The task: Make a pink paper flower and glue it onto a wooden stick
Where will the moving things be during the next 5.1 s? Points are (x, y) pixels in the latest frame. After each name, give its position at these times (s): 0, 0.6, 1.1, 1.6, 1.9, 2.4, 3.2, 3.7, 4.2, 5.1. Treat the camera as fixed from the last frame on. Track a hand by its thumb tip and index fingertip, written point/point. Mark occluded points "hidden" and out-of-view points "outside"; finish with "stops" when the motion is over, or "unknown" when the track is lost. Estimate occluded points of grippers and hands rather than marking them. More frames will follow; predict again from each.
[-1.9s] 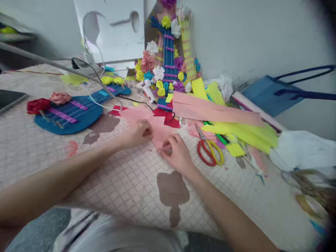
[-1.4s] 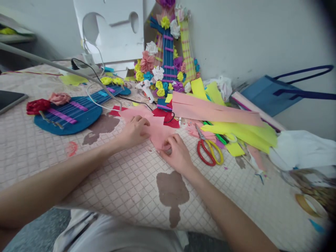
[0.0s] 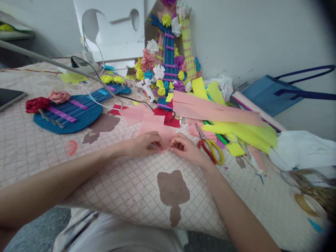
left hand: (158, 151)/(163, 151) (159, 144)/(157, 142) (158, 142)/(155, 143) (158, 142)/(155, 144) (159, 143)/(154, 145) (156, 142)/(153, 144) (158, 142)/(155, 142) (157, 142)/(156, 142) (157, 142)/(156, 142) (153, 133)/(156, 135)
right hand: (171, 149)/(171, 149) (168, 145)/(170, 147) (166, 145)/(167, 146) (167, 145)/(168, 146) (168, 149)/(170, 150) (166, 145)/(168, 146) (166, 145)/(168, 146) (167, 145)/(165, 146) (164, 148)/(166, 146) (160, 150)/(165, 145)

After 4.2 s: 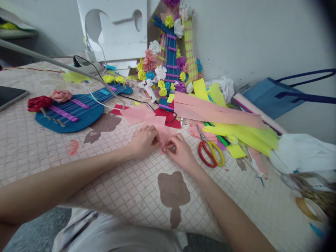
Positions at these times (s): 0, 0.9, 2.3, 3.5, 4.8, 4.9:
left hand: (158, 142)/(157, 143) (155, 134)/(157, 136) (151, 137)/(152, 135) (162, 149)/(162, 153) (168, 161)/(172, 161) (167, 159)/(170, 159)
right hand: (165, 149)/(167, 147) (161, 151)/(166, 146) (162, 152)/(168, 149) (162, 151)/(166, 148) (172, 130)/(170, 128) (169, 128)/(168, 127)

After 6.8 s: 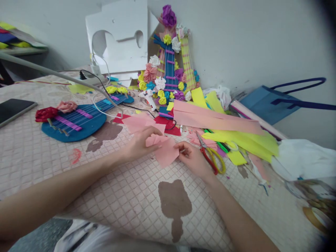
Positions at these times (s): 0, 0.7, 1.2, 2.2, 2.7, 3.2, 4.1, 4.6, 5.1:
pink crepe paper square: (165, 150) (165, 155) stops
left hand: (160, 145)/(162, 136) (155, 159)/(158, 159) (161, 156)/(161, 159) (162, 158)/(165, 153) (162, 156)/(165, 152) (161, 156)/(165, 152) (164, 161)/(163, 158) (165, 173)/(164, 158) (157, 153)/(161, 149)
right hand: (180, 155)/(174, 149) (179, 164)/(172, 163) (173, 160)/(173, 163) (173, 157)/(172, 159) (172, 158)/(171, 159) (172, 158)/(171, 159) (171, 162)/(169, 158) (168, 169)/(168, 159) (165, 164)/(169, 158)

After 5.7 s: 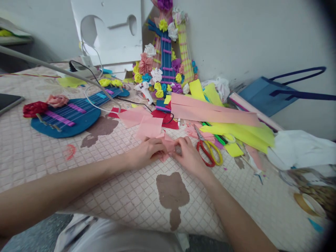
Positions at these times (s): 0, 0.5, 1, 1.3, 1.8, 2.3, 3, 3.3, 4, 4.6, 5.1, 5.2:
left hand: (163, 155)/(165, 158) (160, 154)/(164, 154) (150, 139)/(152, 139) (156, 140)/(159, 142) (156, 140)/(160, 141) (162, 157)/(162, 147) (152, 148)/(152, 152) (153, 150)/(154, 152) (152, 148)/(152, 151) stops
right hand: (172, 153)/(175, 147) (171, 154)/(168, 155) (176, 147)/(174, 147) (178, 142)/(175, 139) (179, 141)/(171, 140) (175, 147)/(172, 148) (172, 155)/(170, 154) (172, 153)/(170, 155) (170, 150)/(172, 153) stops

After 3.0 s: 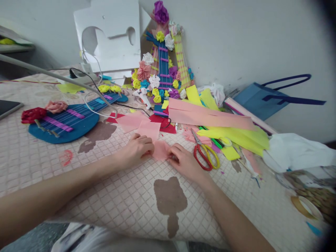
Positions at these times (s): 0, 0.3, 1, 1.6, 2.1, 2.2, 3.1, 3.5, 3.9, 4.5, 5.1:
pink crepe paper square: (161, 150) (161, 150) (160, 149) (160, 149) (159, 149) (159, 149) (161, 148) (160, 149) (160, 150) (160, 146) (158, 143)
left hand: (150, 152)/(150, 156) (151, 155)/(152, 156) (150, 153)/(150, 155) (151, 153)/(150, 156) (150, 153)/(149, 155) (150, 153)/(149, 155) (157, 152)/(154, 153) (149, 153)/(150, 150) (149, 142)/(149, 141) (152, 143)/(148, 142) (158, 155)/(154, 149)
right hand: (170, 159)/(168, 158) (170, 158)/(168, 159) (168, 155)/(169, 157) (168, 155)/(170, 157) (168, 155)/(170, 158) (167, 154)/(169, 157) (166, 153)/(166, 153) (171, 156)/(169, 154) (175, 147)/(175, 149) (176, 145)/(174, 145) (168, 153)/(163, 153)

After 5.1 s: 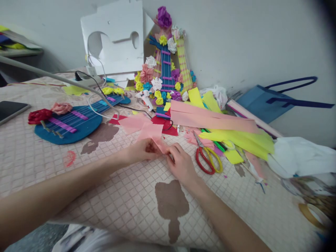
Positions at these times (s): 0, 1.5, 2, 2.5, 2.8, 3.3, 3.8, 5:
pink crepe paper square: (160, 146) (163, 152) stops
left hand: (159, 158)/(156, 152) (154, 155)/(154, 154) (154, 155)/(154, 155) (154, 152)/(152, 154) stops
right hand: (169, 156)/(165, 156) (172, 159)/(171, 158) (172, 160)/(171, 159) (171, 157)/(172, 159) (171, 156)/(171, 159) (170, 156)/(172, 159) (170, 156)/(171, 157) (170, 153)/(170, 148)

